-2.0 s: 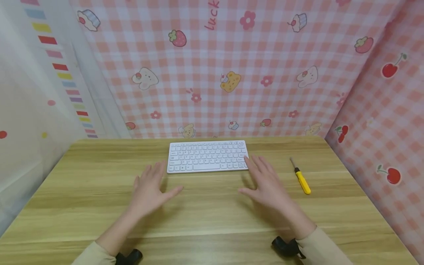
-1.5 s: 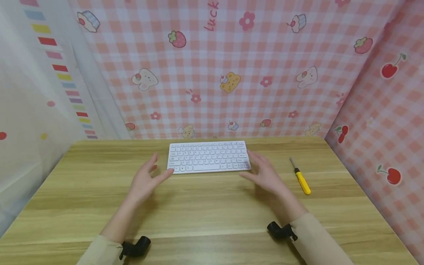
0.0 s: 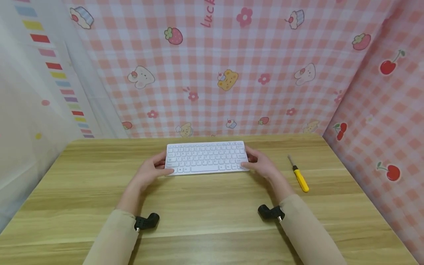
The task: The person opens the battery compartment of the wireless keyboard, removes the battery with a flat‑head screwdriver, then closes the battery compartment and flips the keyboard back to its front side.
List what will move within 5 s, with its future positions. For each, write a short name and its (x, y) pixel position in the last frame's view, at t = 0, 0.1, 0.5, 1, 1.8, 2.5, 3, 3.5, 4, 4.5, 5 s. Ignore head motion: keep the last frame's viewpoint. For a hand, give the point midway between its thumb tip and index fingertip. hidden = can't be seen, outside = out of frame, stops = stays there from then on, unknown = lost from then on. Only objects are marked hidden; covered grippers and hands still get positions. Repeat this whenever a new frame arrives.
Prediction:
white wireless keyboard: (206, 158) (206, 158) (208, 160) (209, 165) (211, 185) (213, 188) stops
left hand: (173, 159) (173, 160) (172, 163) (171, 166) (168, 188) (171, 190) (174, 179) (203, 177) (233, 181) (252, 182) (256, 186)
right hand: (240, 153) (240, 154) (242, 156) (248, 160) (252, 180) (254, 183) (254, 183) (254, 183) (254, 183) (255, 182) (260, 181)

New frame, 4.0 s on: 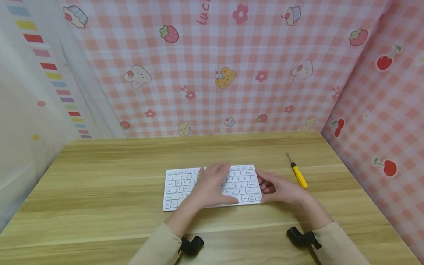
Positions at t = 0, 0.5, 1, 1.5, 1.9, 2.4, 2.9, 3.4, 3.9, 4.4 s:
white wireless keyboard: (212, 186) (212, 187) (212, 187) (212, 187) (215, 181) (224, 174) (231, 164) (235, 157) (238, 155) (239, 155)
left hand: (232, 179) (251, 180) (255, 184) (256, 187) (260, 173) (263, 152) (256, 136) (241, 128) (232, 126) (220, 129)
right hand: (253, 181) (254, 181) (259, 179) (273, 163) (279, 153) (269, 157) (256, 164) (250, 167) (250, 168) (257, 166)

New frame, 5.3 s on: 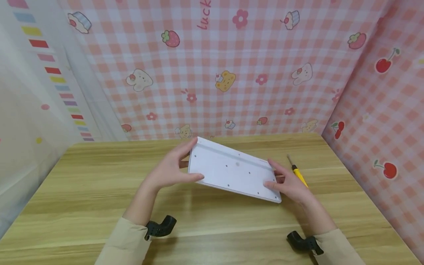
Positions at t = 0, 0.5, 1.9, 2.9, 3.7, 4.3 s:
white wireless keyboard: (235, 170) (228, 178) (209, 194) stops
small white battery cover: (261, 162) (258, 162) (237, 174) (235, 175) stops
left hand: (200, 155) (189, 164) (169, 185) (167, 185) (167, 185) (175, 175)
right hand: (263, 169) (261, 170) (243, 177) (241, 178) (241, 179) (242, 172)

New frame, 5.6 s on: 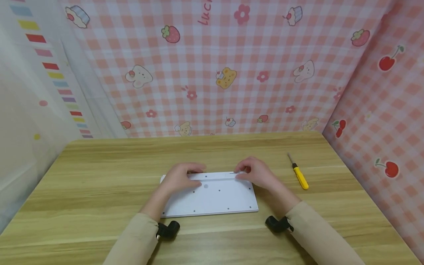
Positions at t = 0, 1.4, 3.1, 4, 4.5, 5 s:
small white battery cover: (235, 173) (250, 159) (259, 158) stops
right hand: (234, 173) (248, 157) (259, 151) (289, 162) (291, 169) (294, 173)

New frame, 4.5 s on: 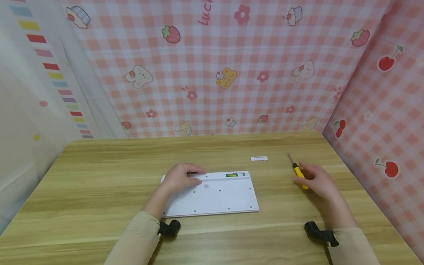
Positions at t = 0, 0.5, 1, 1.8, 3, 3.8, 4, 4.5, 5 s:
yellow-handled screwdriver: (299, 173) (299, 172) (298, 170) (280, 161) (257, 159) (246, 161) (245, 161) (250, 161) (257, 162)
right hand: (291, 169) (294, 173) (295, 171) (281, 160) (257, 152) (242, 154) (241, 155) (249, 155) (257, 154)

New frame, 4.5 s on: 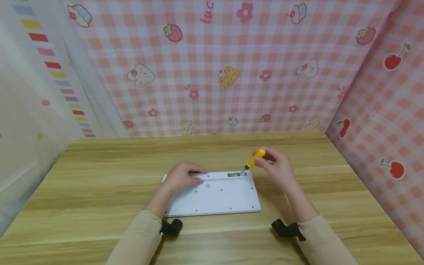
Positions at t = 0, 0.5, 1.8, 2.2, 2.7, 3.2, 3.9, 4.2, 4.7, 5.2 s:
yellow-handled screwdriver: (252, 161) (259, 161) (260, 159) (261, 163) (284, 159) (308, 155) (308, 159) (305, 163) (301, 168) (301, 168)
right hand: (251, 154) (259, 153) (262, 152) (263, 155) (285, 152) (306, 150) (306, 155) (301, 160) (295, 166) (294, 167)

